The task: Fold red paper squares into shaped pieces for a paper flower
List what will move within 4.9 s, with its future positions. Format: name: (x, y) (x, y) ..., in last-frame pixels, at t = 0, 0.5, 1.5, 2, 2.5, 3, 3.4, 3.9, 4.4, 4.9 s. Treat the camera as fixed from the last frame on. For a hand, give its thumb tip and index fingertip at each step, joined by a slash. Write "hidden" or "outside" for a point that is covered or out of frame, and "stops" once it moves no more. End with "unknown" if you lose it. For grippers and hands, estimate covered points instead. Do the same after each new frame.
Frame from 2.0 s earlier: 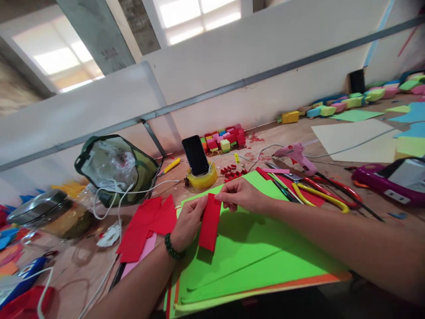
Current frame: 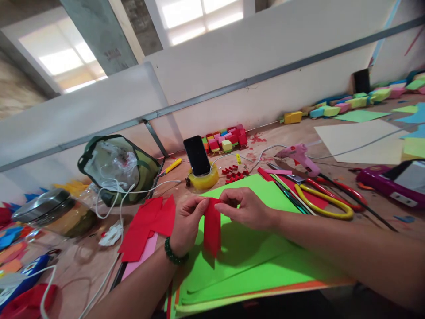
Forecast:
folded red paper: (212, 228) (213, 222) (221, 214) (220, 217) (220, 217) (221, 216) (218, 220) (221, 215) (220, 218) (217, 218)
left hand: (210, 201)/(211, 204) (215, 202)/(219, 210) (220, 216)/(219, 207) (214, 223)/(216, 217) (214, 226)/(214, 215) (216, 231)/(218, 226) (224, 249)/(217, 230) (222, 256)/(219, 229) stops
right hand: (215, 205)/(226, 213) (216, 198)/(225, 204) (225, 198)/(230, 200) (225, 198)/(228, 197) (224, 199)/(226, 193) (227, 199)/(224, 196) (212, 215)/(223, 200) (222, 208)/(230, 200) (210, 220)/(220, 214) (226, 199)/(233, 195)

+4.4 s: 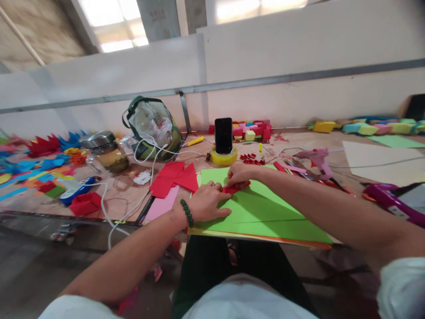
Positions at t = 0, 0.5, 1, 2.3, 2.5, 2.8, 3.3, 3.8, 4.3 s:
left hand: (231, 210)/(231, 198) (229, 211)/(232, 196) (229, 212)/(231, 197) (229, 216)/(228, 202) (228, 217)/(228, 201) (228, 217)/(227, 201) (233, 193)/(225, 192) (226, 187)/(228, 179) (232, 199)/(238, 196)
right hand: (224, 188)/(233, 186) (241, 177)/(248, 175) (223, 189)/(227, 186) (219, 193)/(229, 188) (229, 187)/(236, 181) (244, 180)/(251, 179) (240, 185)/(248, 178) (239, 190)/(247, 177) (241, 190)/(247, 180)

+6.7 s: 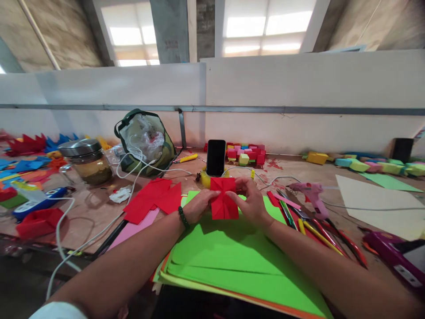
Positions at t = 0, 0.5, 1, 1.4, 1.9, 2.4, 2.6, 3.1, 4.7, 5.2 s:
folded red paper: (224, 198) (223, 195) (223, 193) (222, 196) (224, 209) (225, 205) (227, 208) (226, 197) (223, 195) (221, 195)
left hand: (224, 192)/(226, 196) (227, 195)/(226, 199) (220, 191)/(222, 194) (225, 192)/(227, 192) (232, 207)/(230, 207) (223, 186)/(232, 197) (230, 199)/(230, 201) (227, 190)/(226, 200) (231, 200)/(234, 190) (226, 195)/(227, 194)
right hand: (227, 192)/(234, 184) (224, 198)/(228, 184) (232, 188)/(233, 183) (226, 192)/(232, 187) (229, 190)/(230, 194) (232, 185)/(232, 190) (230, 187)/(231, 192) (234, 184)/(235, 189) (228, 190)/(227, 188) (228, 192)/(232, 188)

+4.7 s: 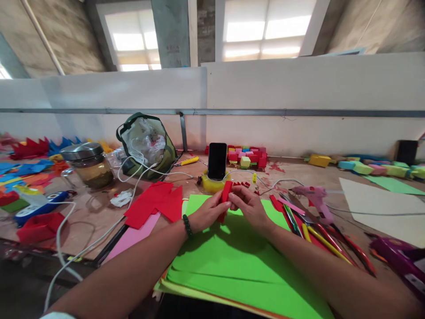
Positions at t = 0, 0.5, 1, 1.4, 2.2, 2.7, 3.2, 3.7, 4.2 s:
folded red paper: (224, 199) (223, 199) (225, 193) (224, 193) (233, 192) (231, 191) (228, 187) (226, 189) (223, 189)
left hand: (233, 205)/(236, 194) (228, 199)/(229, 198) (226, 195)/(225, 193) (224, 195)/(223, 192) (213, 197)/(217, 171) (219, 205)/(225, 200) (222, 190)/(217, 194) (222, 186)/(219, 187) (223, 190)/(218, 192)
right hand: (229, 195)/(228, 192) (229, 196)/(234, 192) (235, 191)/(237, 185) (237, 190)/(240, 186) (237, 200)/(229, 195) (236, 197)/(234, 192) (234, 192)/(233, 189) (233, 191)/(236, 192) (232, 194)/(239, 192)

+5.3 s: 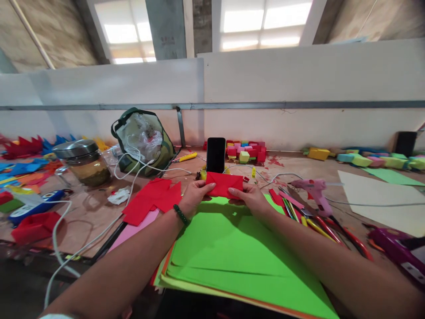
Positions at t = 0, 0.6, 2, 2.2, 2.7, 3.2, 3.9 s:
folded red paper: (224, 185) (225, 185) (220, 187) (216, 188) (226, 195) (223, 194) (234, 204)
left hand: (220, 184)/(216, 186) (221, 186)/(215, 188) (216, 179)/(212, 183) (214, 182)/(214, 181) (225, 191)/(224, 186) (222, 183)/(220, 188) (232, 202)/(237, 200)
right hand: (227, 189)/(228, 191) (229, 190)/(229, 186) (229, 194)/(222, 187) (232, 194)/(221, 188) (221, 202)/(224, 202) (218, 208)/(223, 208) (222, 227)/(230, 221)

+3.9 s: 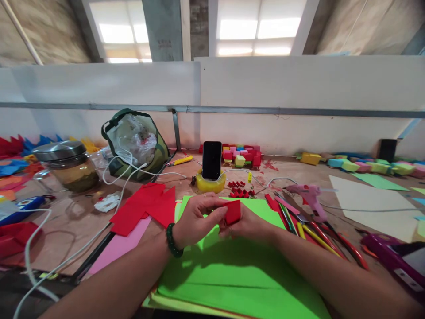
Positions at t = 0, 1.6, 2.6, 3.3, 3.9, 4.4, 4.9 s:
folded red paper: (231, 212) (228, 214) (230, 217) (229, 217) (233, 226) (228, 224) (230, 219)
left hand: (229, 211)/(234, 208) (233, 213)/(232, 211) (228, 203)/(225, 202) (224, 204)/(231, 201) (227, 205)/(232, 212) (237, 216)/(233, 221) (241, 232)/(238, 232)
right hand: (218, 236)/(226, 229) (214, 237)/(217, 232) (229, 197)/(229, 198) (229, 201)/(230, 200) (228, 197)/(231, 201) (226, 195)/(229, 200) (230, 191)/(232, 197)

